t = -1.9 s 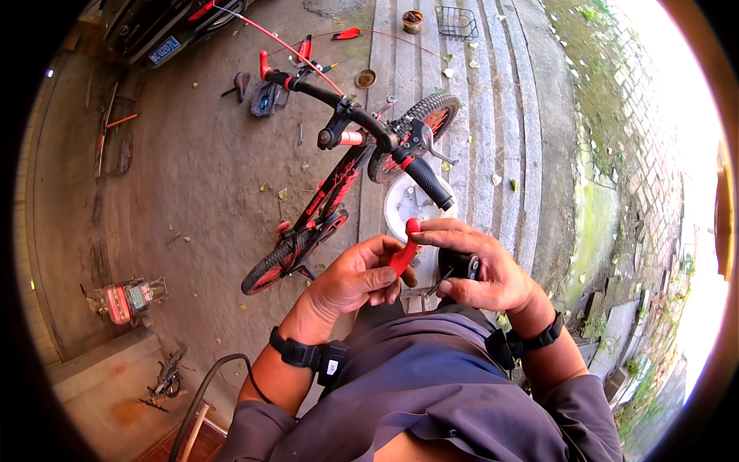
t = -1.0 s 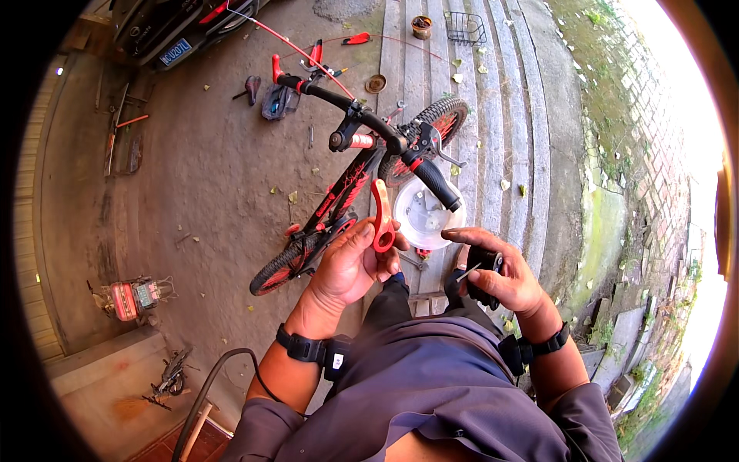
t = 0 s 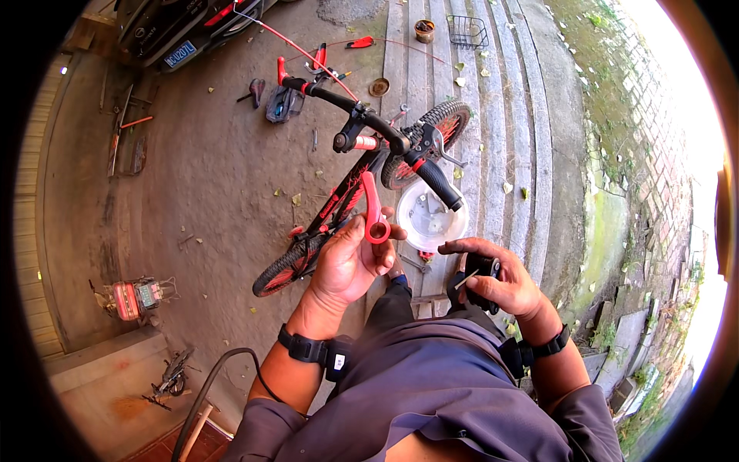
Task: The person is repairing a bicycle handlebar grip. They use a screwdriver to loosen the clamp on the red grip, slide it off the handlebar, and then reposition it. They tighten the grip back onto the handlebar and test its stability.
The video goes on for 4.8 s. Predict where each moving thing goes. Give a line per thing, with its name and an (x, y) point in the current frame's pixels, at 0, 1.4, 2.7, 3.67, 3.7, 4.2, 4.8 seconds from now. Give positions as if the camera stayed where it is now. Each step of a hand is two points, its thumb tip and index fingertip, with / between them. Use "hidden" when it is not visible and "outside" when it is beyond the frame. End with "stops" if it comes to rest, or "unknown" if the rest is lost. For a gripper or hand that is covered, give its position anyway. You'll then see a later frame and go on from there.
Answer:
red handlebar bar-end horn: (373, 209) (383, 213) (374, 221) (343, 198) (343, 197) (347, 197) (392, 213)
left hand: (354, 214)/(388, 209) (360, 216)/(395, 215) (376, 228)/(387, 223) (345, 210)/(348, 188) (346, 210)/(349, 188) (357, 214)/(354, 194) (393, 238)/(394, 210)
right hand: (470, 285)/(452, 251) (471, 282)/(451, 254) (467, 275)/(451, 261) stops

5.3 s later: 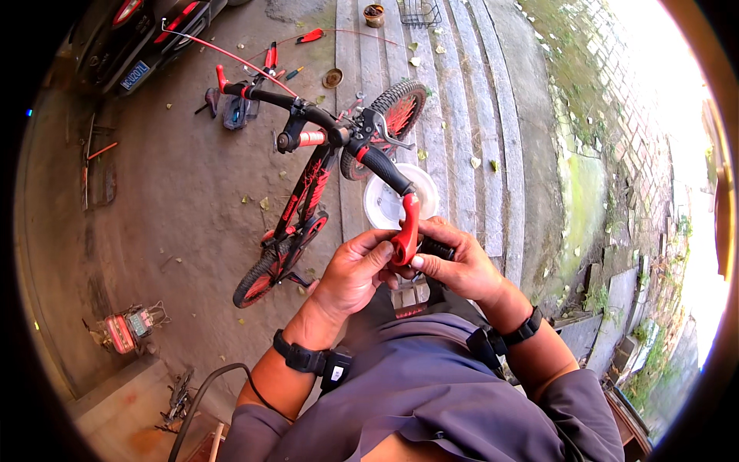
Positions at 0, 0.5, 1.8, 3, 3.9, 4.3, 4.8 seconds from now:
red handlebar bar-end horn: (408, 232) (446, 235) (430, 196) (432, 195) (437, 200) (439, 203) (442, 203)
black folding multi-tool: (431, 253) (452, 259) (435, 213) (439, 209) (445, 215) (444, 222) (450, 220)
left hand: (387, 243)/(405, 231) (404, 234)/(414, 236) (376, 167)/(387, 163) (366, 143)/(380, 153) (371, 144)/(383, 154) (373, 144)/(384, 156) (377, 147)/(390, 160)
right hand: (413, 263)/(404, 231) (438, 254)/(429, 231) (413, 209)/(416, 199) (419, 207)/(419, 198) (419, 211)/(426, 193) (424, 219)/(426, 199) (431, 217)/(433, 198)

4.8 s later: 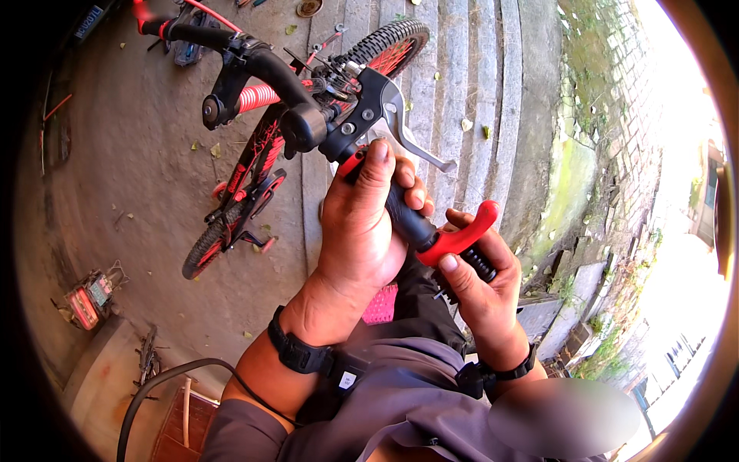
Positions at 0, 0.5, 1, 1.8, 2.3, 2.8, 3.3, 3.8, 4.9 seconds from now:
red handlebar bar-end horn: (461, 239) (462, 239) (456, 229) (453, 228) (452, 225) (454, 224) (456, 225) (457, 228) (449, 229)
black folding multi-tool: (468, 269) (467, 270) (451, 277) (438, 283) (431, 281) (433, 276) (439, 282) (433, 289) (441, 266)
black and red bicycle: (266, 141) (270, 140) (269, 140) (270, 135) (273, 137) (274, 139) (263, 144) (262, 145) (286, 161)
left hand: (372, 140)/(392, 163) (374, 145)/(395, 166) (368, 140)/(389, 162) (377, 145)/(391, 157) (359, 118)/(378, 146) (360, 117)/(376, 152) (376, 129)/(384, 142) (382, 134)/(384, 154) (371, 129)/(378, 151)
right hand: (441, 259)/(446, 224) (445, 258)/(447, 223) (448, 246)/(439, 220) (435, 255)/(425, 225) (428, 254)/(419, 235) (423, 254)/(421, 228) (438, 247)/(430, 224) (443, 242)/(433, 227) (409, 272)/(418, 222)

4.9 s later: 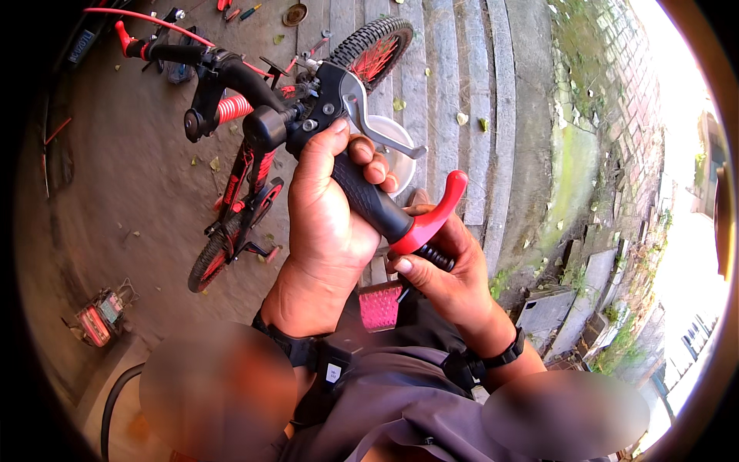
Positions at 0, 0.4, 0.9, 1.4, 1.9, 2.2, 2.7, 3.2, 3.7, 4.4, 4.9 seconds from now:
black folding multi-tool: (428, 259) (427, 250) (406, 222) (406, 222) (411, 227) (412, 230) hidden hidden hidden hidden hidden
black and red bicycle: (254, 159) (259, 148) (240, 138) (235, 128) (241, 121) (243, 129) (248, 133) (251, 133) (255, 134) (260, 139) (260, 139)
left hand: (336, 119)/(345, 141) (321, 114)/(340, 137) (271, 119)/(325, 131) (267, 115)/(321, 123) (182, 123)/(290, 68) (199, 106)/(284, 77) (205, 107)/(302, 80) (215, 104)/(289, 98) (224, 114)/(302, 100) (310, 174)/(338, 144) (304, 173)/(338, 143)
right hand: (393, 267)/(403, 214) (390, 261)/(398, 210) (368, 245)/(368, 196) (377, 245)/(361, 186) (392, 250)/(369, 190) (392, 247)/(366, 194) (395, 249)/(374, 212) (396, 249)/(373, 210) (408, 256)/(385, 217) (416, 257)/(400, 204) (412, 256)/(394, 206)

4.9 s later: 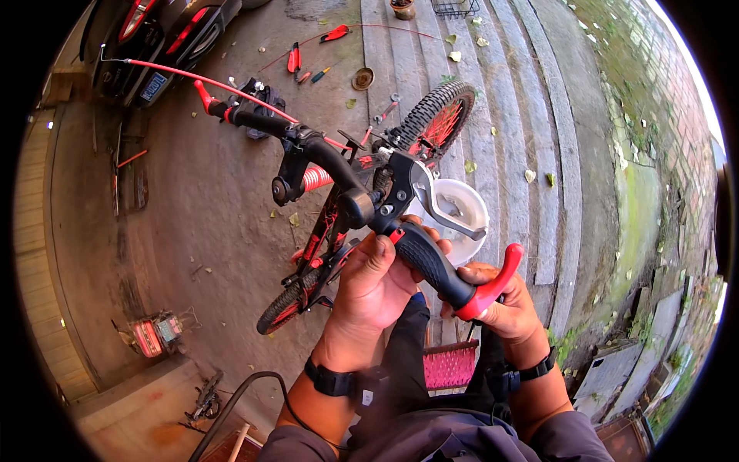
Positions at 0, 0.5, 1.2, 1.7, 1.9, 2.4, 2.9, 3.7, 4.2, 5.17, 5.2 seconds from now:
red handlebar bar-end horn: (494, 288) (490, 286) (484, 280) (484, 276) (484, 276) (484, 276) (484, 276) (476, 269) stops
black folding multi-tool: hidden (480, 308) (476, 305) (474, 306) (469, 307) (470, 327) (454, 323) (442, 304) (468, 349) stops
black and red bicycle: (341, 204) (340, 207) (337, 212) (351, 225) stops
left hand: (381, 242)/(411, 216) (373, 241)/(409, 217) (381, 253)/(411, 233) (480, 337)/(465, 295) (466, 332)/(456, 300) (480, 355)/(464, 313) (461, 341)/(448, 301) (457, 343)/(446, 304) (454, 353)/(443, 307) (459, 364)/(452, 320) (456, 355)/(444, 310)
right hand: (475, 318)/(461, 272) (474, 316)/(454, 280) (475, 296)/(458, 262) (498, 279)/(481, 266) (489, 301)/(478, 270) (497, 345)/(481, 304) (537, 298)/(512, 259) (499, 247)/(476, 209) (502, 241)/(473, 213) (501, 239)/(468, 225) (501, 238)/(468, 224)

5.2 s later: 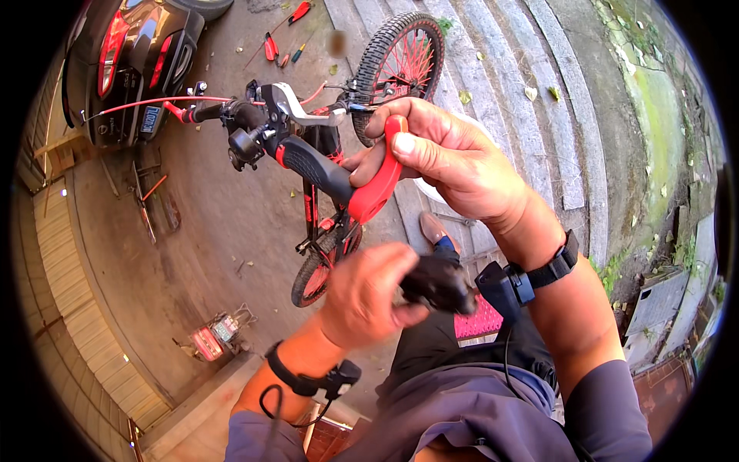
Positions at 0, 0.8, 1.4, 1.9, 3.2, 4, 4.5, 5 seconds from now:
red handlebar bar-end horn: (382, 176) (382, 175) (384, 176) (383, 173) (405, 158) (412, 165) (407, 168) (381, 173)
black folding multi-tool: (439, 284) (443, 270) (421, 263) (414, 250) (374, 267) (380, 268) (380, 272) (411, 240)
black and red bicycle: (322, 176) (322, 176) (322, 176) (322, 176) (307, 162) (306, 163) (303, 165) (294, 169)
left hand: (426, 290)/(394, 236) (443, 294)/(411, 242) (414, 267)/(368, 225) (421, 275)/(381, 232) (389, 297)/(368, 267) (390, 294)/(368, 269) (395, 300)/(371, 274) (409, 262)/(374, 220)
right hand: (395, 132)/(368, 131) (397, 131)/(365, 131) (398, 132)/(365, 131) (401, 131)/(366, 128) (365, 188)/(383, 152) (372, 201)/(385, 155) (374, 211)/(380, 155) (395, 172)/(368, 154)

